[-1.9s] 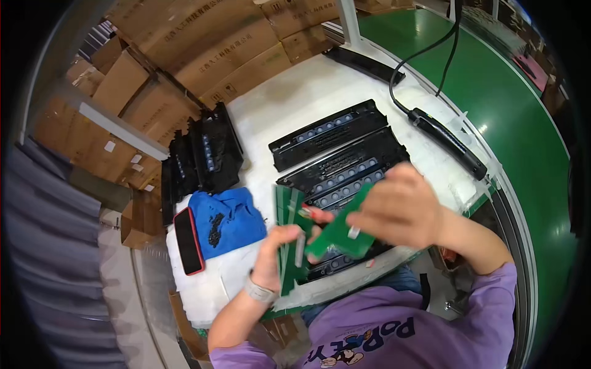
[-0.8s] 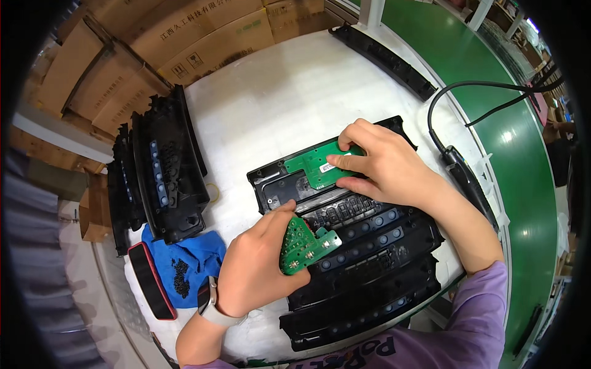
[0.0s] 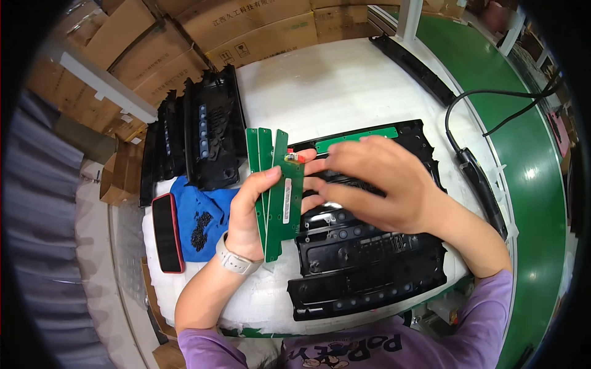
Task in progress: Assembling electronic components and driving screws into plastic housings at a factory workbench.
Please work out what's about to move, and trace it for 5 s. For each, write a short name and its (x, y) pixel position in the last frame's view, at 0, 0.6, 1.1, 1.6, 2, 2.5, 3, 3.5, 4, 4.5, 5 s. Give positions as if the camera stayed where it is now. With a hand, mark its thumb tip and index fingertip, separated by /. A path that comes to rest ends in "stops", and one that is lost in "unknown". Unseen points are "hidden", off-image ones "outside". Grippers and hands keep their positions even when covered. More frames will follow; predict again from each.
green circuit board: (286, 196) (329, 208) (370, 206) (378, 241) (379, 233) (377, 234) (381, 233) (383, 233) (385, 232) (391, 222) (391, 222)
green circuit board: (266, 189) (304, 220) (285, 189) (293, 194) (294, 194) (296, 194) (297, 194) (296, 194) (340, 265) (326, 230) (378, 152)
green circuit board: (255, 180) (290, 218) (271, 204) (278, 208) (280, 210) (283, 210) (283, 212) (282, 212) (335, 263) (296, 234) (299, 216)
left hand: (275, 165)/(312, 151) (302, 181)/(340, 181) (261, 162)/(298, 155) (275, 164)/(308, 161) (278, 164)/(310, 163) (282, 163)/(312, 163) (283, 165)/(314, 161) (281, 164)/(312, 162) (339, 283)/(338, 258) (328, 215)/(349, 200) (276, 182)/(318, 175)
right hand: (352, 195)/(336, 186) (363, 228)/(346, 216) (400, 217)/(398, 212) (398, 268)/(404, 261) (400, 262)/(409, 257) (401, 255)/(406, 245) (401, 256)/(411, 247) (405, 251)/(412, 248) (413, 252)/(422, 253) (386, 247)/(383, 237) (411, 151)/(400, 135)

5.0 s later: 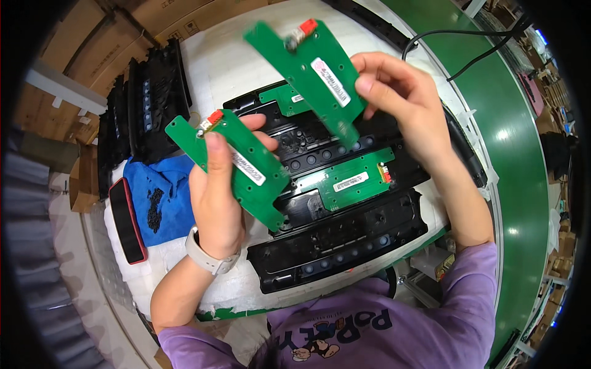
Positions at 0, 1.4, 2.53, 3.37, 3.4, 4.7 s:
green circuit board: (320, 81) hidden (336, 139) stops
green circuit board: (240, 166) (265, 173) (347, 246) stops
black electric screwdriver: (464, 148) (464, 148) (464, 148) (464, 148) (464, 148) (441, 120)
left hand: (206, 128)/(259, 121) (203, 113)/(264, 77) (295, 224)/(327, 178) (286, 226)/(328, 177) (286, 226)/(328, 177) (145, 182)/(150, 180)
right hand: (360, 80)/(347, 69) (326, 194)/(295, 142) (372, 245)/(353, 222) (371, 237)/(364, 215) (372, 239)/(365, 216) (430, 139)/(433, 117)

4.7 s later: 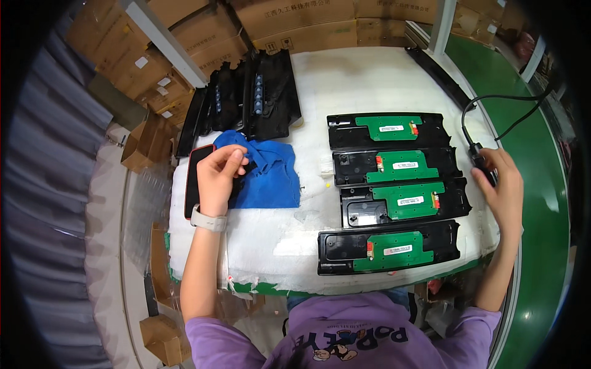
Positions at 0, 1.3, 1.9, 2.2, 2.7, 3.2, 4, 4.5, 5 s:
black electric screwdriver: (484, 168) (483, 91) (463, 92) (462, 90) (429, 66) (424, 67) (457, 80) (445, 91) (450, 74)
handful of small black screws: (242, 159) (383, 160) (378, 166) (379, 162) (334, 130) (334, 132) (360, 147) (372, 160) (348, 148)
left hand: (241, 151)/(244, 152) (373, 159)/(383, 156) (373, 172)/(378, 167) (369, 161)/(380, 165) (329, 122)/(338, 132) (333, 125)/(341, 132) (356, 142)/(364, 146) (369, 162)/(373, 162) (346, 141)/(360, 144)
right hand: (473, 179)/(477, 162) (514, 55)/(470, 28) (479, 46)/(449, 40) (510, 110)/(490, 103) (413, 45)/(399, 49) (401, 55)/(404, 66) (468, 41)/(451, 51) (460, 38)/(448, 37) (448, 41)/(434, 47)

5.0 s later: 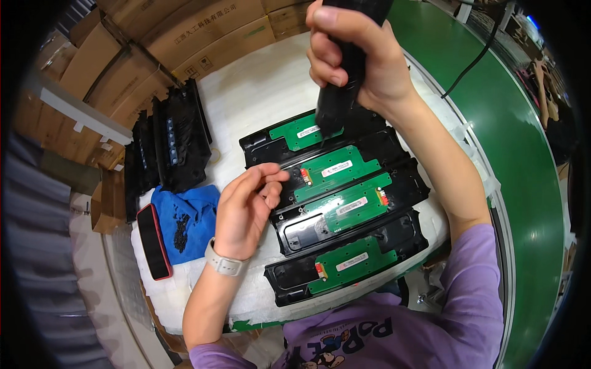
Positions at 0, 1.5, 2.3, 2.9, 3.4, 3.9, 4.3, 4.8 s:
black electric screwdriver: (348, 51) (360, 71) (340, 71) (330, 30) (315, 38) (363, 55) (351, 63) (320, 22)
handful of small black screws: (264, 175) (285, 180) (290, 183) (262, 173) (273, 173) (280, 173) (286, 180) (248, 167)
left hand: (258, 169)/(276, 165) (281, 181)/(288, 181) (284, 183)/(289, 182) (258, 163)/(269, 163) (272, 168)/(276, 167) (277, 172)/(284, 176) (282, 181)/(286, 181) (241, 158)/(257, 152)
right hand: (328, 11)/(315, 26) (378, 66)/(340, 58) (325, 10)/(302, 28) (299, 34)/(305, 41) (282, 51)/(295, 55) outside/(332, 17) (339, 4)/(299, 19) (286, 17)/(292, 22)

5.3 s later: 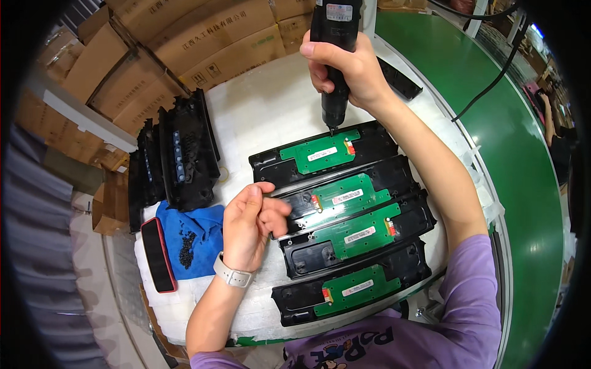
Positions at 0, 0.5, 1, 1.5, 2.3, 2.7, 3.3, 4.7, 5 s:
black electric screwdriver: (335, 51) (324, 57) (377, 95) (356, 99) (299, 61) (287, 62) (325, 62) (326, 98) (326, 96)
handful of small black screws: (260, 190) (279, 195) (287, 201) (290, 204) (245, 180) (254, 177) (266, 182) (275, 198) (278, 200)
left hand: (251, 183)/(268, 183) (276, 191)/(280, 190) (284, 202)/(287, 205) (286, 206)/(293, 208) (245, 172)/(255, 168) (252, 173)/(266, 180) (263, 179)/(273, 188) (271, 198)/(282, 204) (270, 198)/(285, 213)
right hand: (306, 50)/(311, 56) (296, 70)/(307, 74) (373, 39)/(313, 45) (343, 41)/(301, 55) (269, 59)/(275, 64) (259, 72)/(273, 80) (307, 15)/(266, 27) (311, 54)/(260, 65) (320, 20)/(294, 46)

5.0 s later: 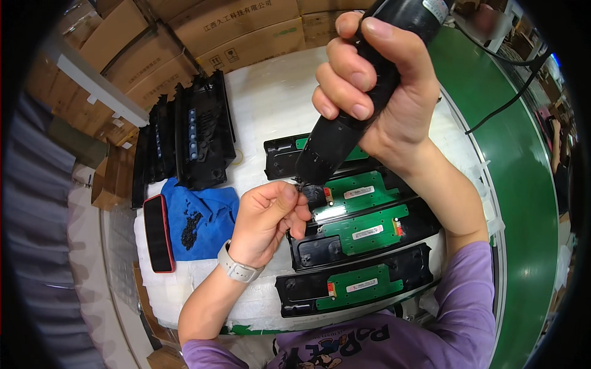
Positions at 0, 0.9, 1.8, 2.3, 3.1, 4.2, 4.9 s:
black electric screwdriver: (371, 88) (369, 88) (335, 59) (324, 61) (366, 105) (333, 71) (318, 81)
handful of small black screws: (296, 186) (305, 187) (265, 177) (275, 177) (311, 185) (190, 230) (178, 227)
left hand: (288, 184)/(301, 200) (296, 186)/(308, 194) (269, 171)/(274, 162) (274, 167)/(290, 166) (306, 187)/(311, 183) (194, 230)/(188, 224) (172, 217)/(179, 218)
right hand: (376, 18)/(349, 36) (392, 20)/(349, 25) (305, 62)/(308, 66) (291, 77)/(301, 79) (416, 41)/(358, 28) (298, 80)/(302, 80) (284, 112)/(292, 110)

